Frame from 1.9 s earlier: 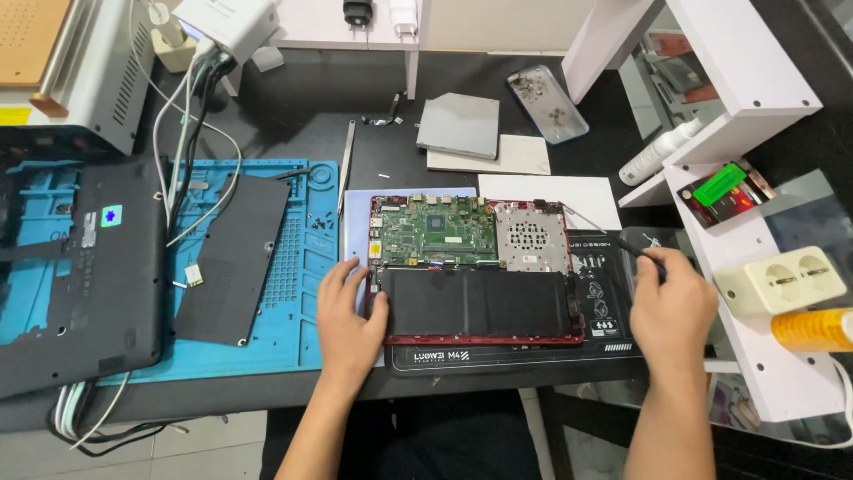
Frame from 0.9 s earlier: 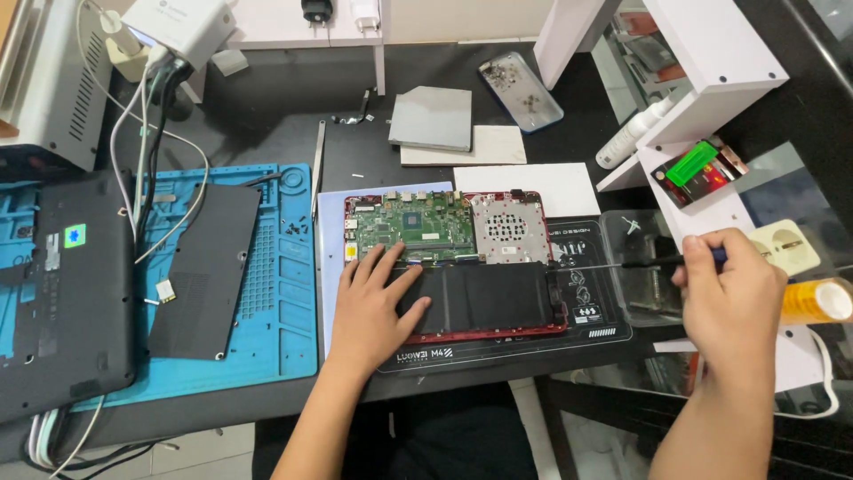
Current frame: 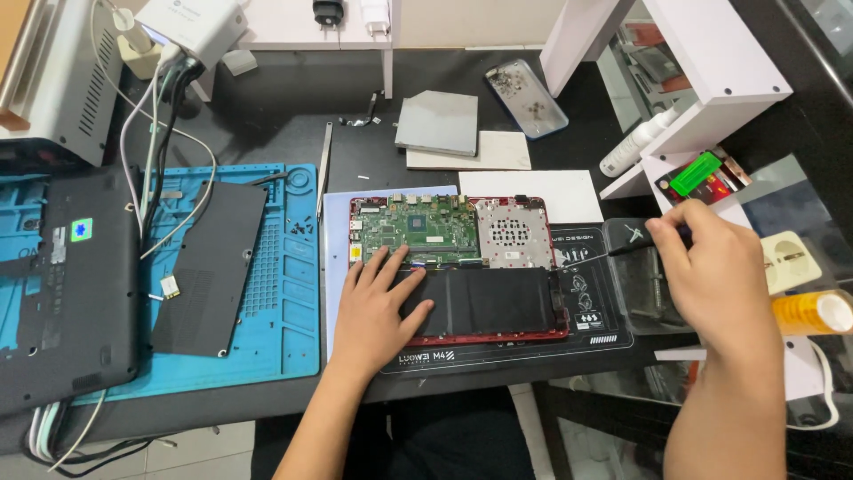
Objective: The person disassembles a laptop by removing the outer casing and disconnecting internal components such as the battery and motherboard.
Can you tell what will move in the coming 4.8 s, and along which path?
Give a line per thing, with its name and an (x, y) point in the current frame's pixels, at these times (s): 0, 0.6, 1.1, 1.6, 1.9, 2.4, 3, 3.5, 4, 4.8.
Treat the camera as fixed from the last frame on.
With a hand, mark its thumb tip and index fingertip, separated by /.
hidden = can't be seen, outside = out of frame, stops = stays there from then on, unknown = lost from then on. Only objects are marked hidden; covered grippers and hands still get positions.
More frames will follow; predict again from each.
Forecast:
black-handled screwdriver: (626, 248) (593, 240) (602, 242) (605, 238) (600, 239) (599, 242) (610, 240) (615, 243) (613, 246) (607, 318)
left hand: (427, 303)/(420, 272) (426, 304)/(418, 272) (428, 305)/(421, 272) (427, 303)/(420, 271) (427, 303)/(420, 271) (427, 303)/(420, 271) (426, 302)/(419, 272) (507, 339)/(509, 290) (524, 347)/(518, 297) (522, 346)/(518, 297)
right hand: (656, 220)/(668, 224) (596, 221)/(608, 220) (603, 228)/(613, 213) (614, 234)/(615, 211) (613, 228)/(617, 206) (599, 218)/(625, 212) (621, 217)/(640, 201) (626, 220)/(642, 208) (628, 222)/(644, 213) (625, 335)/(626, 328)

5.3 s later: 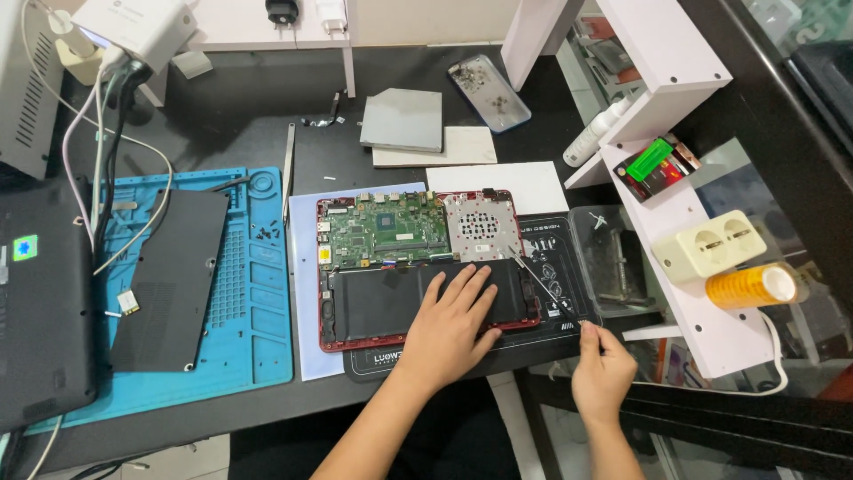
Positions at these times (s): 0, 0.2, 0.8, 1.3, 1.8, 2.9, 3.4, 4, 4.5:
black-handled screwdriver: (565, 307) (563, 310) (569, 302) (628, 268) (586, 227) (576, 222) (566, 223) (562, 223) (576, 223)
left hand: (496, 334)/(489, 287) (496, 334)/(490, 287) (498, 326)/(491, 285) (500, 323)/(492, 282) (501, 325)/(492, 284) (501, 324)/(493, 285) (500, 325)/(492, 284) (500, 325)/(491, 285) (499, 301)/(491, 269)
right hand: (585, 325)/(585, 326) (584, 329)/(585, 327) (593, 318)/(591, 316) (655, 256)/(666, 269) (601, 188)/(617, 208) (590, 203)/(602, 193) (564, 200)/(567, 169) (554, 204)/(569, 179) (597, 187)/(601, 176)

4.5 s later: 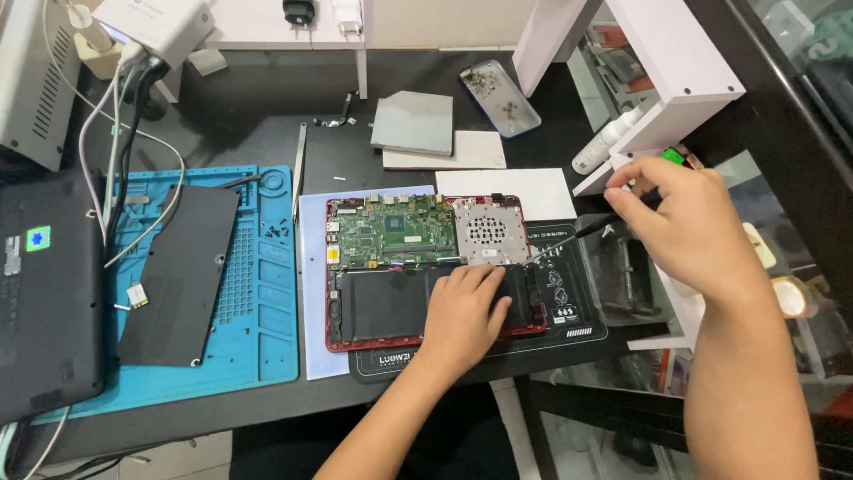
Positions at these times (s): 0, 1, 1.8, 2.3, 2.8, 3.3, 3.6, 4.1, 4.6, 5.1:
black-handled screwdriver: (589, 229) (561, 271) (500, 235) (372, 242) (343, 245) (324, 259) (329, 254) (326, 255) (336, 255) (338, 248)
left hand: (508, 304)/(501, 272) (308, 284)/(309, 268) (309, 293)/(307, 276) (339, 294)/(329, 277) (338, 294)/(328, 276) stops
right hand: (612, 194)/(616, 183) (593, 245)/(592, 240) (533, 225)/(536, 224) (372, 217)/(395, 214) (336, 239)/(348, 224) (321, 248)/(319, 238) (317, 236)/(311, 220) (324, 245)/(312, 230) (316, 241)/(311, 211) (339, 236)/(336, 220)

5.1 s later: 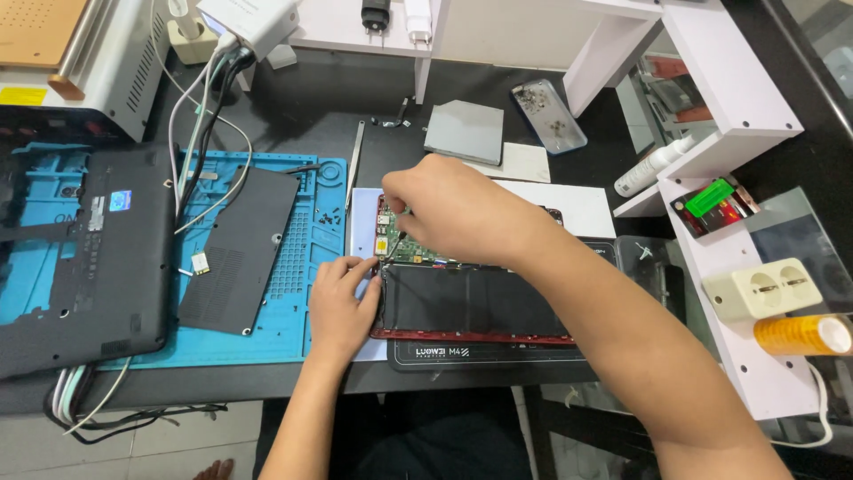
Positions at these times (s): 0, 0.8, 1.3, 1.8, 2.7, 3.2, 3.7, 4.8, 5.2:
black-handled screwdriver: (401, 236) (404, 236) (399, 238) (393, 240) (392, 251) (397, 237) (513, 151) (651, 292) (624, 293)
left hand: (377, 280)/(374, 260) (381, 280)/(375, 262) (381, 280)/(376, 261) (380, 280)/(377, 261) (381, 281)/(379, 261) (382, 280)/(377, 268) (327, 287)/(329, 269) (328, 280)/(333, 261) (322, 273)/(324, 246)
right hand: (404, 225)/(403, 210) (408, 218)/(412, 214) (404, 204)/(398, 192) (397, 222)/(385, 204) (397, 238)/(393, 225) (400, 228)/(394, 215) (561, 180)/(551, 164) (640, 319)/(644, 287) (616, 302)/(610, 308)

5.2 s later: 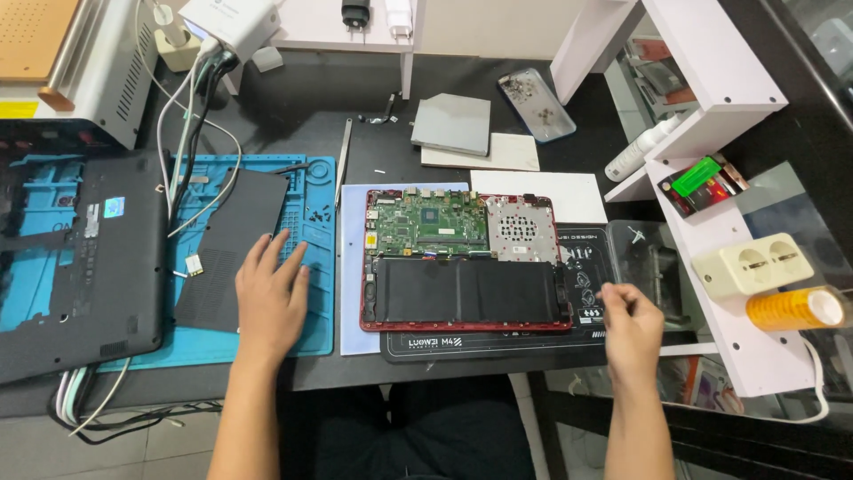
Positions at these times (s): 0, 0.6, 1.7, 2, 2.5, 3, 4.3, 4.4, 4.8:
black-handled screwdriver: (614, 277) (517, 268) (565, 256) (584, 260) (586, 257) (595, 248) (587, 286) (585, 287) (578, 298)
flat black laptop battery: (465, 291) (465, 291) (472, 291) (467, 294) (472, 279) (457, 303) (264, 255) (249, 247) (237, 235)
left hand: (310, 273)/(311, 246) (451, 334)/(409, 254) (408, 293)/(416, 249) (382, 286)/(385, 249) (381, 275)/(375, 252) (349, 295)/(365, 283) (242, 300)/(250, 298) (226, 291)/(235, 289) (213, 272)/(175, 244)
right hand: (606, 287)/(601, 293) (508, 268)/(521, 261) (543, 280)/(543, 264) (552, 289)/(555, 273) (551, 286)/(565, 288) (553, 283)/(556, 272) (549, 303)/(539, 295) (548, 304)/(539, 296) (540, 311)/(533, 302)

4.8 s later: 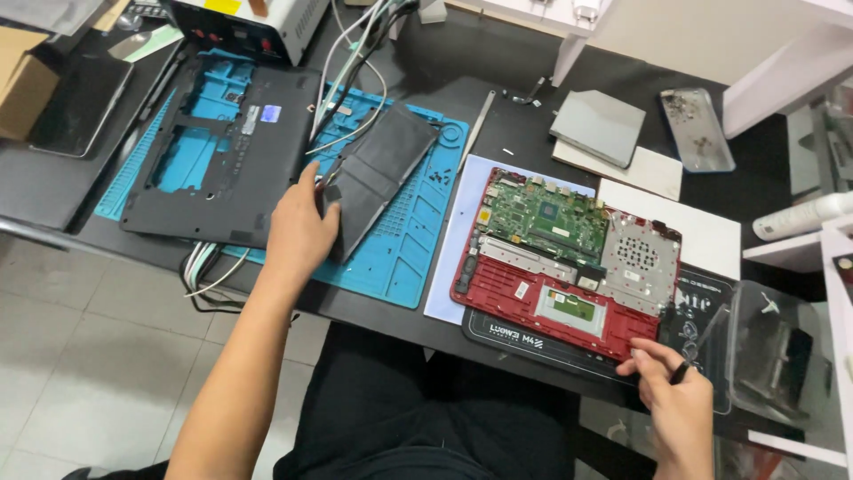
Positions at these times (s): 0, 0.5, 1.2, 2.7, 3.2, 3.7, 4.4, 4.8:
black-handled screwdriver: (693, 357) (708, 391) (547, 263) (507, 220) stops
left hand: (339, 207)/(315, 171) (376, 236)/(350, 205) (487, 240)/(489, 233) stops
right hand: (641, 353)/(633, 341) (662, 376)/(668, 366) (534, 275)/(534, 271) (503, 235)/(500, 234) stops

